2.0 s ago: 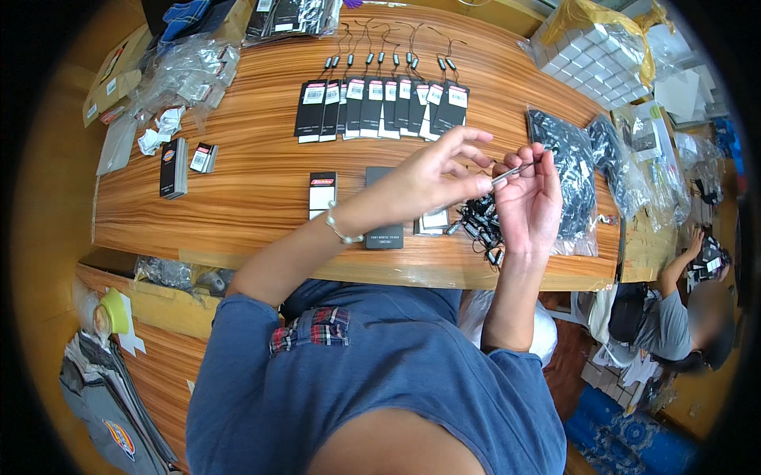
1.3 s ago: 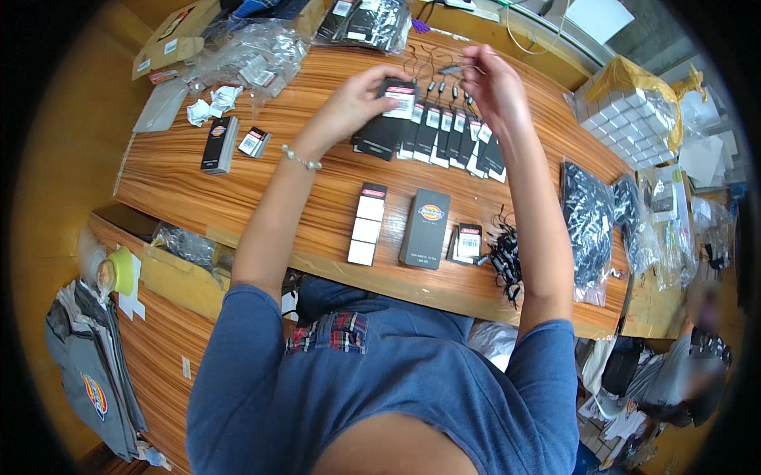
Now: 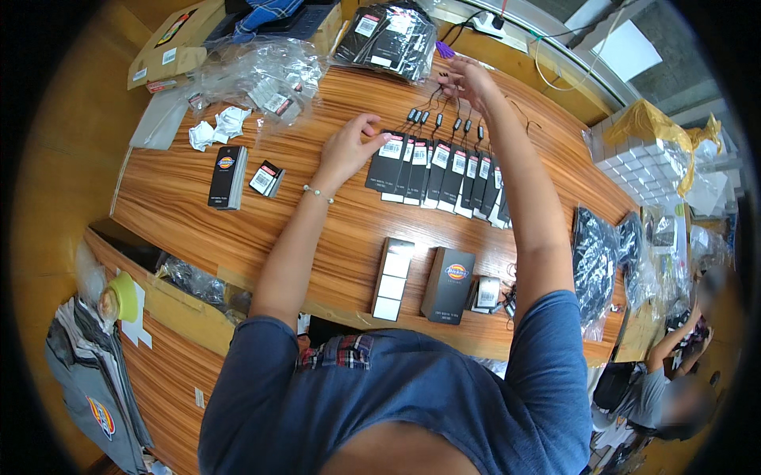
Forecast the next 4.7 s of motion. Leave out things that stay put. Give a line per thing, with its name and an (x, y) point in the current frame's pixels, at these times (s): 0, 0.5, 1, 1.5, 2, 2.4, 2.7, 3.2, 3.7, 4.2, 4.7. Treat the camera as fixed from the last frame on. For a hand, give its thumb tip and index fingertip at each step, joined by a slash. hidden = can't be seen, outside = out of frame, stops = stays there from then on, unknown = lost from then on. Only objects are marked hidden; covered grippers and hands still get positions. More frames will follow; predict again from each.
black Dickies logo tag: (449, 285) (449, 285) (449, 285) (450, 282) (453, 282) (455, 291) (466, 300) (477, 304) (476, 305) (476, 310) (477, 315)
left hand: (386, 138)/(376, 119) (378, 128)/(370, 111) (449, 280)/(451, 233) (443, 275)/(450, 238) (449, 271)/(450, 239) (456, 263)/(459, 250) (464, 275)/(462, 265) (470, 277)/(474, 264) (470, 277)/(474, 267) (469, 280)/(473, 276) (472, 287)/(477, 283)
right hand: (452, 62)/(449, 59) (578, 223)/(571, 207) (490, 295)/(501, 272) (493, 286)/(501, 270) (501, 288)/(504, 279) (498, 306)/(501, 293) (488, 305)/(495, 290) (559, 262)/(561, 259) (536, 281)/(540, 278) (534, 283)/(537, 281) (543, 283)/(546, 280)

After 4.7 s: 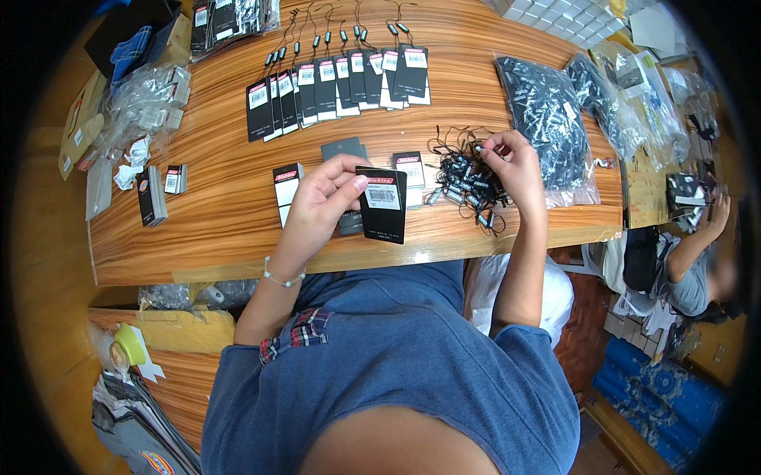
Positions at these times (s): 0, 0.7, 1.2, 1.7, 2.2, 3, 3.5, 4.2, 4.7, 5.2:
black Dickies logo tag: (384, 208) (446, 214) (446, 231) (441, 226) (427, 168) (436, 161) (451, 154) (411, 113) (420, 208) (437, 185)
small barcode tag: (382, 194) (451, 208) (451, 225) (446, 219) (432, 162) (439, 158) hidden hidden (424, 193) hidden
black string with plastic seal: (482, 152) (489, 173) (520, 168) (519, 170) (499, 170) (460, 167) (458, 165) (468, 166) (433, 188) (462, 168)
long white label tag: (287, 194) (287, 194) (287, 194) (287, 194) (287, 194) (287, 194) (287, 194) (287, 194) (287, 194) (287, 211)
left hand: (364, 178)/(372, 173) (448, 195)/(454, 190) (442, 212)/(452, 210) (438, 201)/(451, 194) (422, 153)/(430, 128) (428, 157)/(433, 137) (436, 168)/(445, 149) (446, 192)/(465, 182) (417, 183)/(425, 151) (293, 199)/(284, 164)
right hand: (488, 152)/(491, 149) (494, 173)/(489, 159) (564, 169)/(570, 140) (594, 161)/(587, 148) (508, 169)/(513, 155) (459, 164)/(466, 163) (458, 163)/(466, 160) (481, 159)/(473, 148) (557, 121)/(551, 110) (513, 137)/(512, 109)

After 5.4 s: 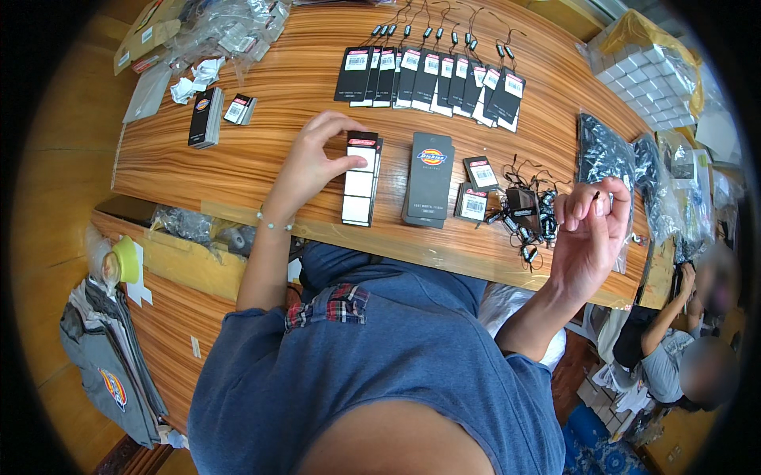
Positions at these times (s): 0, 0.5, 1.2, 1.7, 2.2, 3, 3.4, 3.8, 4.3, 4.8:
black Dickies logo tag: (522, 205) (514, 219) (517, 224) (520, 220) (530, 212) (539, 164) (520, 166) (515, 168) (498, 189) (540, 197)
black string with plastic seal: (548, 205) (540, 203) hidden hidden (574, 188) (587, 185) (573, 191) (565, 185) (540, 160) (547, 146)
long white label tag: (359, 177) (526, 193) (560, 196) (577, 190) (506, 88) (573, 171) (573, 169) (525, 209) (527, 188) hidden
left hand: (363, 157)/(362, 128) (520, 180)/(526, 162) (541, 202)/(550, 187) (545, 204)/(559, 192) (535, 185)/(549, 185) (550, 195)/(553, 158) (527, 175)/(530, 160) (518, 176)/(529, 155) (532, 164)/(539, 158) (549, 151)/(557, 140)
right hand: (600, 202)/(608, 176) (550, 196)/(563, 186) (561, 194)/(574, 184) (574, 193)/(576, 177) (606, 185)/(598, 180) (654, 215)/(644, 203) (643, 221)/(633, 209) (636, 198)/(626, 188) (629, 195)/(622, 182) (608, 185)/(605, 169)

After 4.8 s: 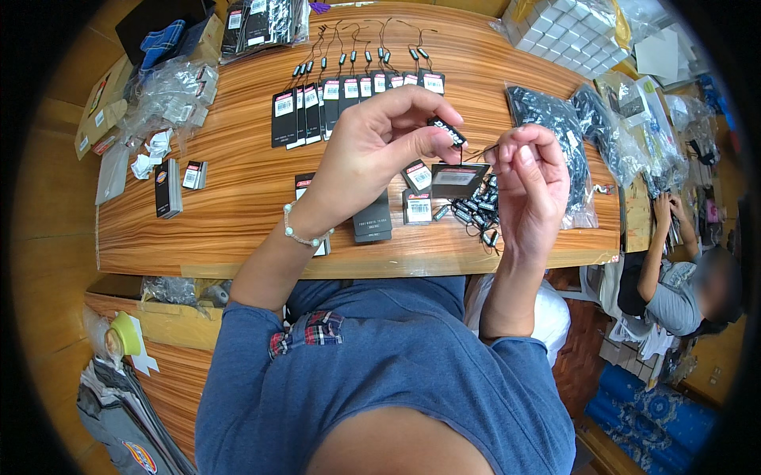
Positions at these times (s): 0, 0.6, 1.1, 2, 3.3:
black Dickies logo tag: (457, 182) (441, 168) (423, 174) (424, 169) (420, 201)
small barcode tag: (457, 176) (437, 159) (423, 166) hidden (423, 197)
black string with plastic seal: (448, 132) (410, 112) (411, 116) (434, 137) (445, 165)
left hand: (447, 136)/(455, 122) (409, 113)/(414, 98) (408, 118)/(415, 104) (431, 141)/(435, 120) (449, 172)/(456, 163)
right hand: (526, 146)/(518, 132) (518, 148)/(509, 113) (506, 152)/(501, 129) (461, 153)/(462, 141) (456, 179)/(470, 164)

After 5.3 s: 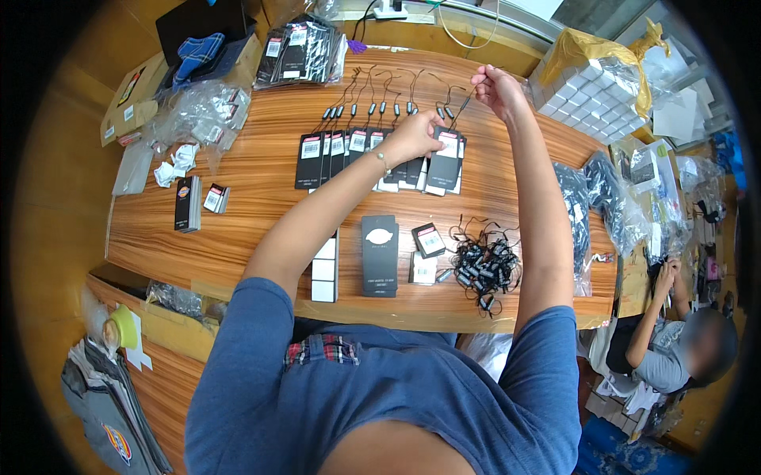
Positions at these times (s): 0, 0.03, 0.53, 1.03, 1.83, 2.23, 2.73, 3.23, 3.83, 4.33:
small barcode tag: (428, 240) (428, 240) (428, 240) (428, 240) (445, 230) (434, 269) (437, 265) (434, 264) hidden hidden
stack of small barcode tags: (422, 268) (422, 268) (422, 268) (422, 268) (422, 268) (425, 274) (425, 271) (426, 274) (436, 277) (443, 267)
left hand: (444, 146)/(445, 128) (444, 147)/(444, 129) (448, 150)/(442, 129) (345, 215)/(340, 189) (390, 249)/(378, 211) (389, 248)/(381, 208) (389, 245)/(382, 200) (413, 283)/(423, 230) (425, 289)/(440, 256) (425, 275)/(453, 254)
right hand: (490, 66)/(479, 69) (488, 65)/(478, 68) (452, 70)/(447, 70) (448, 209)/(442, 199) (437, 230)/(438, 215) (430, 269)/(443, 257) (434, 263)/(446, 252) (429, 266)/(440, 248) (457, 267)/(462, 260) (467, 264)/(469, 261)

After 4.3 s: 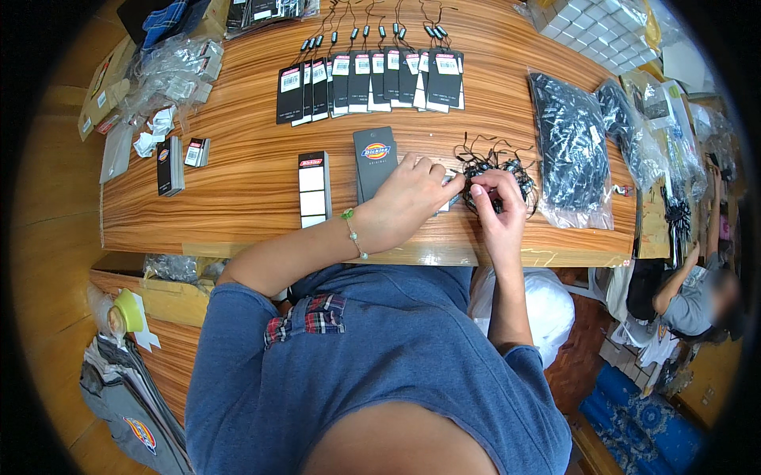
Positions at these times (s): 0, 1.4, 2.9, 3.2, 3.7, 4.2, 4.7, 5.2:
black hang tag set with string: (289, 95) (289, 95) (289, 95) (289, 95) (290, 96) (310, 90) stops
stack of small barcode tags: (448, 194) (462, 200) (444, 195) (432, 197) stops
left hand: (428, 204)/(458, 177) (449, 207)/(477, 168) (295, 109)/(249, 64) (245, 98)/(236, 86) (283, 68)/(272, 69) (299, 62)/(301, 65) (304, 59)/(300, 59) (302, 66)/(297, 65)
right hand: (476, 188)/(477, 184) (455, 199)/(471, 178) (445, 213)/(453, 190) (437, 208)/(441, 182) (327, 70)/(328, 68) (323, 67)/(326, 67) (326, 62)/(329, 62) (457, 60)/(465, 54)

